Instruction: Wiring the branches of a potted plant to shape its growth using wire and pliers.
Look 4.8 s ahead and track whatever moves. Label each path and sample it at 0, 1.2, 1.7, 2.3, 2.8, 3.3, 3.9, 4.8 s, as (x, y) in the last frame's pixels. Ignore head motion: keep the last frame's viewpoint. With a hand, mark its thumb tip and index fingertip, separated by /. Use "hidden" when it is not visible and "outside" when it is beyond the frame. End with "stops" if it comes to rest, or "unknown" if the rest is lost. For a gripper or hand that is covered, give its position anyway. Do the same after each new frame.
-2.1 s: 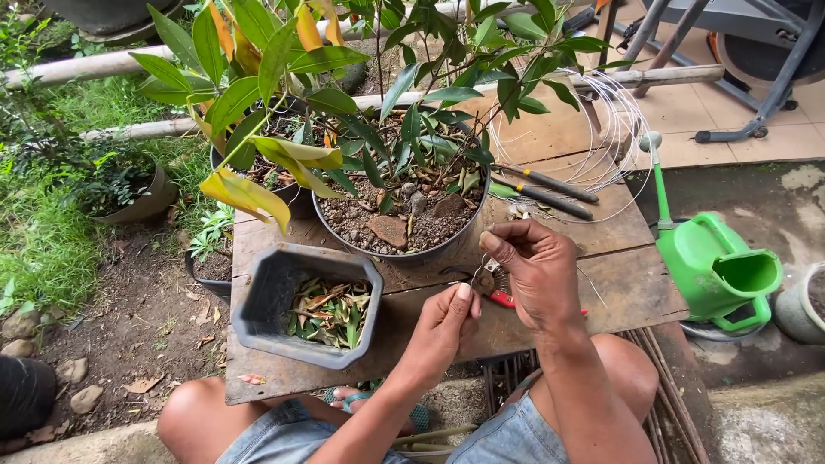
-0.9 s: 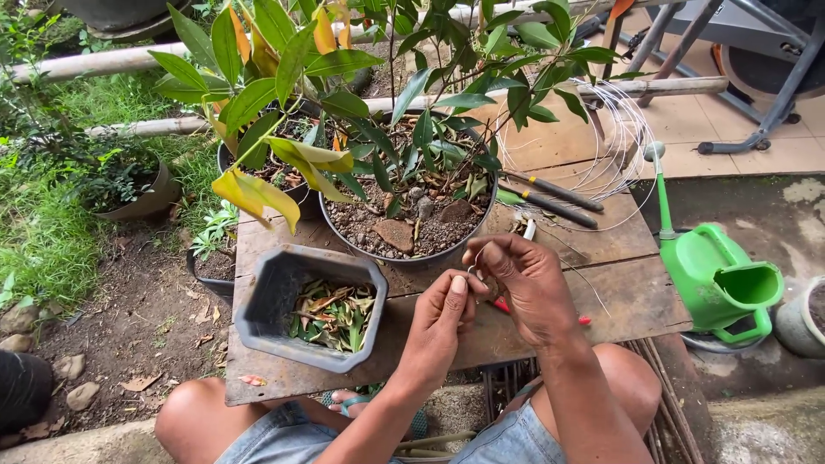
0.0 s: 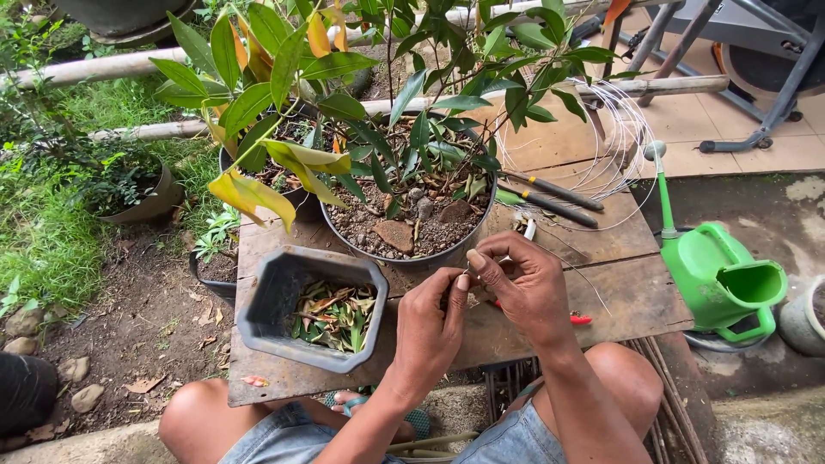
short piece of thin silver wire: (468, 271) (461, 264) (464, 261) (464, 274) (467, 284) (465, 292) (469, 276) (467, 281)
left hand: (467, 279)/(468, 281) (456, 263)/(469, 266) (466, 265)/(471, 264) (465, 276)/(469, 281) (465, 284)/(468, 290) (463, 295)/(472, 300) (465, 280)/(475, 288) (467, 285)/(486, 304)
right hand: (471, 258)/(472, 264) (468, 254)/(472, 253) (468, 260)/(468, 255) (464, 264)/(468, 267) (464, 271)/(470, 277) (467, 282)/(476, 288) (470, 264)/(471, 277) (469, 279)/(470, 276)

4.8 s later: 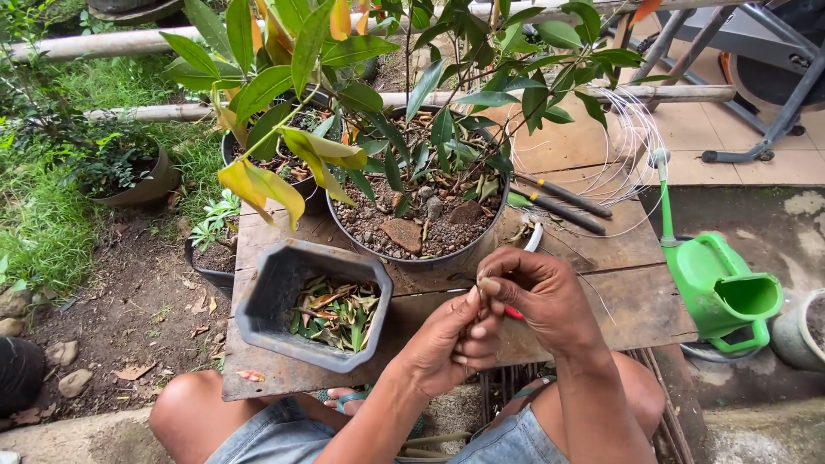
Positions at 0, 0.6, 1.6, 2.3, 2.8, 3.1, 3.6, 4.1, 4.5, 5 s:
left hand: (479, 290)/(498, 310) (480, 301)/(488, 309) (473, 293)/(482, 285) (476, 296)/(484, 300) (465, 298)/(475, 308) (465, 297)/(470, 312) (468, 302)/(471, 318) (478, 312)/(479, 329) (472, 313)/(471, 325) (473, 302)/(477, 319)
right hand: (483, 284)/(483, 281) (479, 279)/(484, 278) (479, 268)/(479, 257) (483, 273)/(482, 266) (493, 264)/(480, 254) (467, 284)/(473, 283) (473, 274)/(466, 271) (483, 265)/(483, 285) (469, 290)/(466, 285) (475, 276)/(475, 270)

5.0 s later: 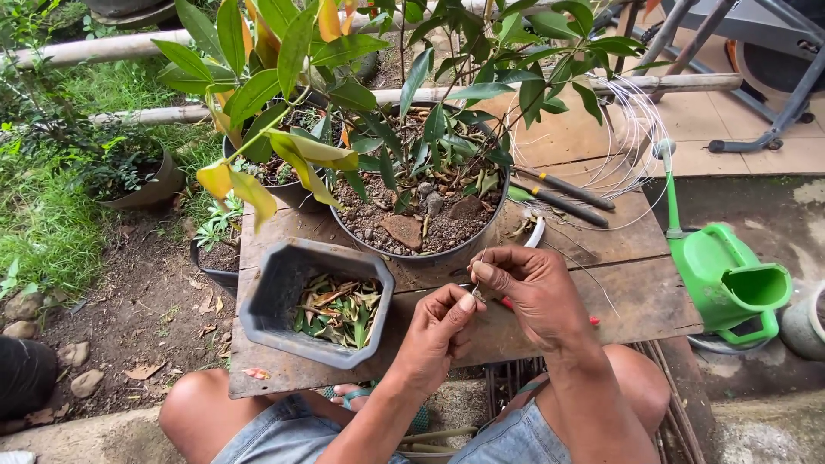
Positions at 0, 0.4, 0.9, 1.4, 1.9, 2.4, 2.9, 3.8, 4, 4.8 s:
short piece of thin silver wire: (476, 286) (474, 282) (478, 274) (478, 277) (488, 285) (487, 282) (495, 289) (494, 284) (488, 286) (482, 277)
left hand: (473, 298)/(478, 315) (475, 296)/(479, 309) (474, 276)/(485, 304) (476, 280)/(478, 311) (470, 312)/(466, 348) (471, 293)/(494, 330) (490, 313)/(465, 346) (485, 310)/(498, 328) (475, 317)/(489, 335) (474, 299)/(483, 295)
right hand: (475, 272)/(475, 266) (473, 264)/(472, 259) (479, 258)/(481, 258) (478, 262)/(479, 263) (500, 247)/(502, 238) (488, 254)/(487, 248) (505, 256)/(503, 247) (498, 253)/(499, 244) (494, 256)/(493, 245) (491, 254)/(488, 260)

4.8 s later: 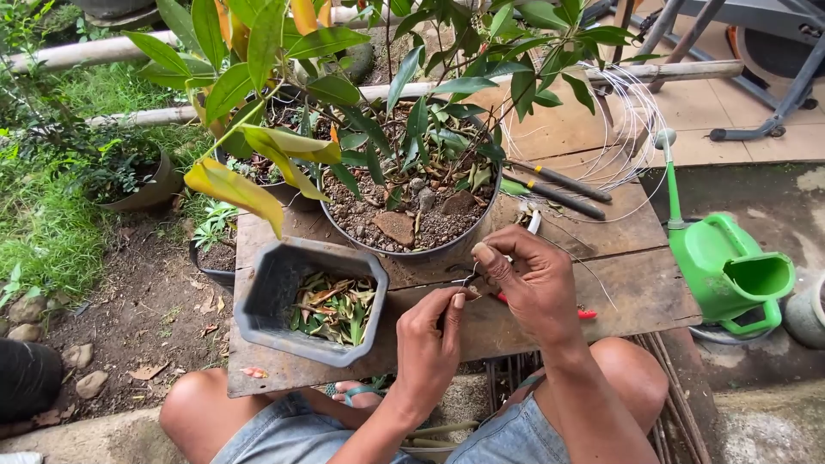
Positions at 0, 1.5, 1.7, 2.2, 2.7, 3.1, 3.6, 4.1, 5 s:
short piece of thin silver wire: (472, 275) (460, 272) (462, 276) (459, 274) (452, 273) (453, 274) (455, 278) (453, 280) (466, 291)
left hand: (464, 297)/(473, 292) (454, 276)/(461, 268) (457, 281)/(465, 281) (457, 281)/(461, 273) (450, 281)/(461, 281) (454, 281)/(449, 288) (453, 287)/(459, 287) (452, 288)/(459, 282) (466, 303)/(467, 311)
right hand: (479, 251)/(477, 257) (462, 263)/(460, 260) (464, 265)/(463, 268) (457, 270)/(464, 270) (457, 265)/(459, 271) (457, 271)/(455, 268) (460, 270)/(459, 277) (456, 272)/(458, 278) (471, 297)/(464, 285)

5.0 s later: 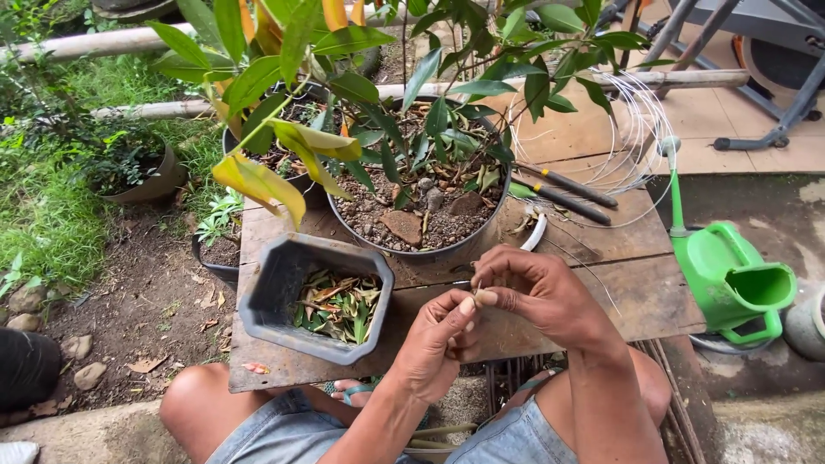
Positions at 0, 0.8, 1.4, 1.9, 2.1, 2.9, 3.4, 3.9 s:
right hand: (481, 298)/(473, 285) (464, 299)/(471, 293) (481, 293)/(468, 289) (477, 265)/(485, 276) (477, 265)/(485, 278) (461, 277)/(463, 272) (469, 274)/(473, 281) (467, 273)/(469, 284)

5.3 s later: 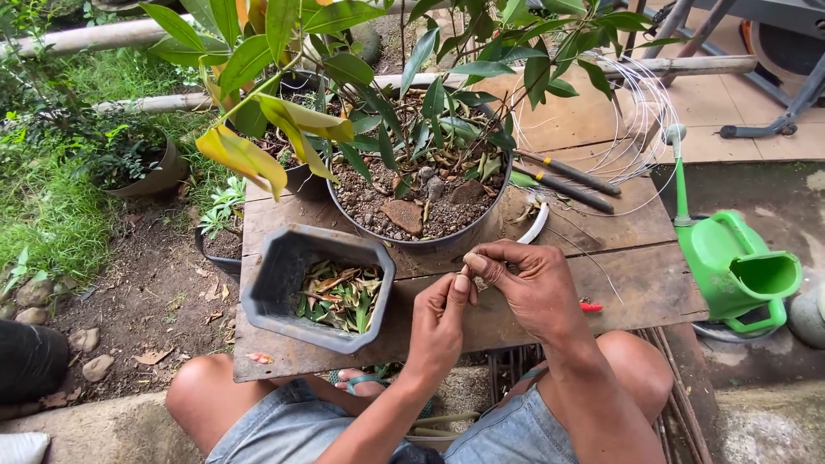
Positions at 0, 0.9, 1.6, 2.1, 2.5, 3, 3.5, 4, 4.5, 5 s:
short piece of thin silver wire: (465, 271) (477, 266) (479, 269) (460, 268) (461, 269) (468, 278) (472, 280) (475, 278) stops
left hand: (466, 273)/(479, 306) (453, 294)/(485, 307) (464, 299)/(489, 319) (454, 288)/(470, 317) (455, 295)/(467, 326) (459, 306)/(472, 338) (464, 314)/(476, 345) (470, 309)/(477, 341) stops
right hand: (467, 258)/(463, 263) (486, 233)/(484, 232) (487, 233)/(485, 229) (458, 261)/(457, 260) (461, 257)/(454, 264) (462, 255)/(463, 268) (481, 242)/(467, 249) (475, 251)/(475, 243) (474, 250)/(480, 246) (482, 248)/(479, 241)

